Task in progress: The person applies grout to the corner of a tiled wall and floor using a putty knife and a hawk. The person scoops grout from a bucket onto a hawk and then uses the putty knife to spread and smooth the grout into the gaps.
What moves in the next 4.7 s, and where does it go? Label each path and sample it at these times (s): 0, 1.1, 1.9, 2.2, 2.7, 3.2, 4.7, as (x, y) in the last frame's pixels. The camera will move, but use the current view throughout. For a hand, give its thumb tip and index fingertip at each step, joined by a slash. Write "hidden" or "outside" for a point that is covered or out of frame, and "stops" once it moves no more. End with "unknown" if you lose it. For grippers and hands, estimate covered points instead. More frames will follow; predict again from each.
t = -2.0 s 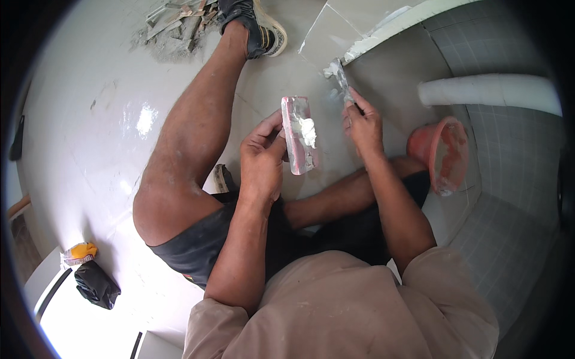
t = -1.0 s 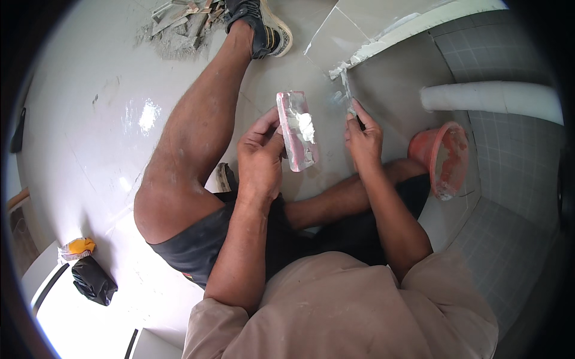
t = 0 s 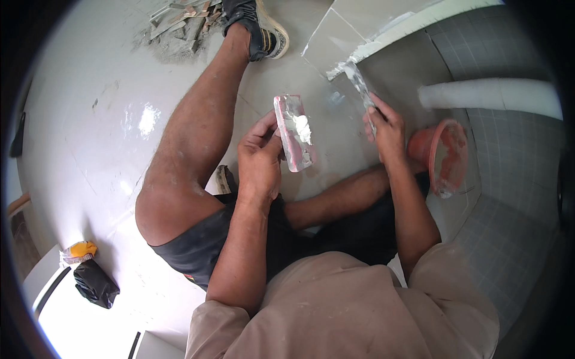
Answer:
pink rectangular grout float (hawk): (294, 133) (242, 127) (251, 124) (255, 123) (264, 119) (268, 119) (284, 138)
metal putty knife: (362, 91) (311, 90) (326, 115) (332, 102) (341, 87) (340, 103) (348, 156)
left hand: (285, 130)/(286, 108) (232, 127)/(230, 106) (243, 126)/(238, 102) (248, 124)/(243, 101) (255, 120)/(250, 97) (256, 117)/(253, 97) (277, 145)/(286, 113)
right hand: (368, 109)/(367, 95) (313, 79)/(311, 81) (323, 133)/(329, 121) (327, 116)/(331, 105) (335, 75)/(333, 78) (338, 96)/(335, 95) (368, 164)/(352, 156)

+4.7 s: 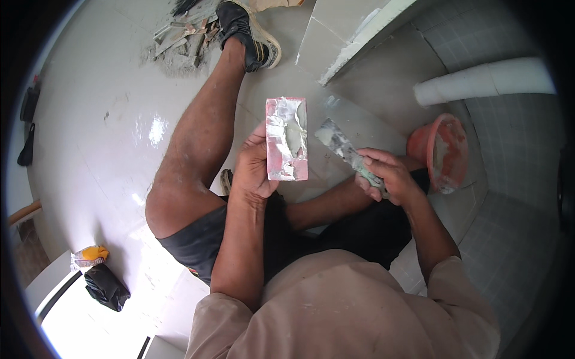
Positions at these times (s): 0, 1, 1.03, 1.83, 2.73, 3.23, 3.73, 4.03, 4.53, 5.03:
pink rectangular grout float (hawk): (287, 138) (301, 143) (300, 143) (305, 138) (278, 121) (276, 118) (277, 120) (280, 118) (298, 129) (312, 152)
metal putty knife: (349, 153) (351, 94) (348, 91) (341, 82) (340, 94) (332, 90) (329, 88) (336, 77) (380, 119) (368, 147)
left hand: (281, 144)/(288, 115) (292, 139)/(304, 120) (292, 139)/(304, 120) (296, 132)/(306, 114) (266, 114)/(269, 101) (263, 113)/(265, 99) (263, 115)/(266, 101) (266, 116)/(268, 101) (285, 125)/(290, 107) (301, 148)/(314, 125)
right hand: (368, 159)/(352, 153) (372, 105)/(363, 96) (369, 102)/(361, 94) (358, 84)/(356, 84) (356, 96)/(356, 90) (344, 84)/(345, 80) (341, 85)/(342, 81) (353, 79)/(356, 74) (404, 148)/(401, 128) (403, 157)/(397, 137)

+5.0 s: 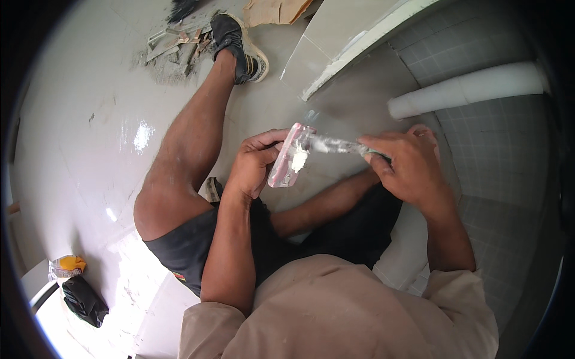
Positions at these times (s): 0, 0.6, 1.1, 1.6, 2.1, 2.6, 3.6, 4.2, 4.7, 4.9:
pink rectangular grout float (hawk): (291, 155) (282, 144) (277, 143) stops
metal putty knife: (345, 146) (355, 86) (356, 95) (346, 91) (368, 74) (386, 75) (479, 23) (473, 19) (467, 16) (480, 33)
left hand: (282, 151)/(293, 130) (271, 148)/(281, 124) (267, 145)/(275, 123) stops
right hand: (377, 154)/(371, 137) (363, 108)/(363, 94) (359, 117)/(360, 101) (354, 111)/(354, 96) (377, 98)/(376, 86) (395, 99)/(397, 86) (500, 51)/(483, 33) unknown

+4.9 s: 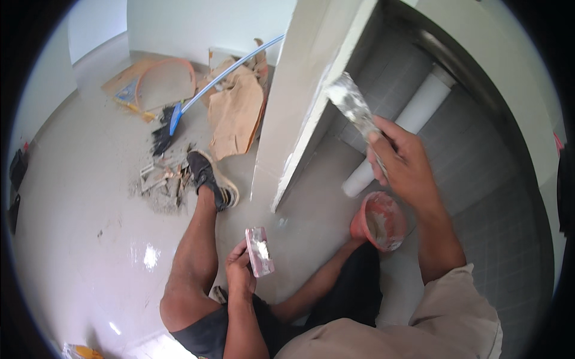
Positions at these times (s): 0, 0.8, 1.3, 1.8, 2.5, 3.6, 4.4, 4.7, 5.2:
metal putty knife: (360, 115) (395, 34) (391, 39) (399, 30) (367, 62) (354, 40) (360, 86) (378, 75) (401, 82)
right hand: (368, 131)/(359, 120) (412, 46)/(398, 36) (412, 51)/(398, 41) (410, 52)/(398, 44) (357, 71)/(354, 64) (352, 43)/(348, 37) (360, 94)/(355, 87) (389, 87)/(378, 79) (410, 91)/(398, 85)

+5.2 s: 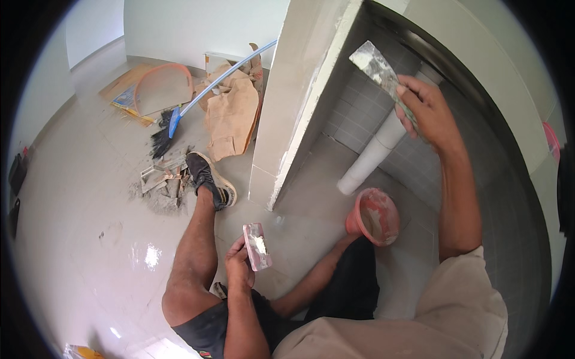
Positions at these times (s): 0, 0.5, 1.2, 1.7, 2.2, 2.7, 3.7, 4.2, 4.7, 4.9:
pink rectangular grout float (hawk): (257, 247) (258, 247) (256, 248) (256, 247) (256, 243) (279, 248) (285, 248) (257, 232) (256, 222) (252, 223)
metal putty knife: (385, 78) (378, 73) (372, 52) (375, 47) (314, 190) (302, 257) (375, 212) (373, 224) stops
left hand: (250, 249)/(251, 233) (251, 249)/(252, 233) (251, 250)/(253, 233) (251, 251)/(252, 234) (251, 247)/(249, 229) (272, 246)/(273, 233) (285, 251)/(287, 239) (250, 229)/(257, 226) (246, 219)/(252, 216) (245, 218)/(251, 214)
right hand: (394, 85)/(383, 81) (388, 83)/(376, 79) (383, 59)/(372, 58) (387, 59)/(374, 53) (338, 210)/(328, 194) (330, 268)/(321, 256) (381, 231)/(380, 218) (380, 235)/(380, 225) stops

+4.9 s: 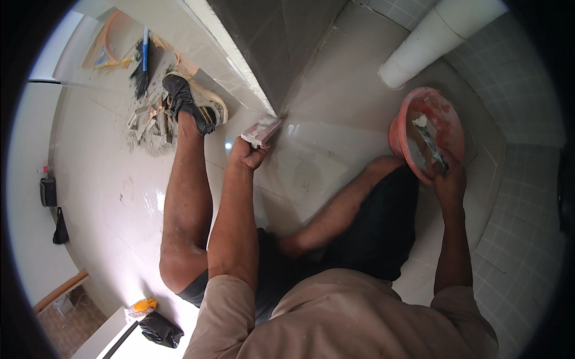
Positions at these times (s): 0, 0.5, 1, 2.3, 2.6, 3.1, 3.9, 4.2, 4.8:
pink rectangular grout float (hawk): (261, 131) (249, 125) (245, 117) (224, 89) (199, 74) (353, 133) (299, 163) (292, 138) (306, 119)
metal putty knife: (430, 143) (429, 140) (432, 137) (438, 130) (438, 128) (417, 146) (443, 140) (416, 147) (416, 147)
left hand: (252, 127)/(259, 120) (237, 119)/(249, 114) (232, 112)/(244, 105) (203, 90)/(216, 78) (172, 78)/(188, 61) (343, 128)/(349, 92) (295, 171)/(296, 151) (288, 147)/(285, 132) (302, 129)/(295, 116)
right hand: (436, 163)/(440, 148) (436, 159)/(439, 147) (437, 155)/(439, 144) (439, 151)/(442, 139) (440, 149)/(442, 138) (442, 198)/(446, 175) (456, 159)/(458, 144) (393, 173)/(391, 159) (387, 169)/(385, 160)

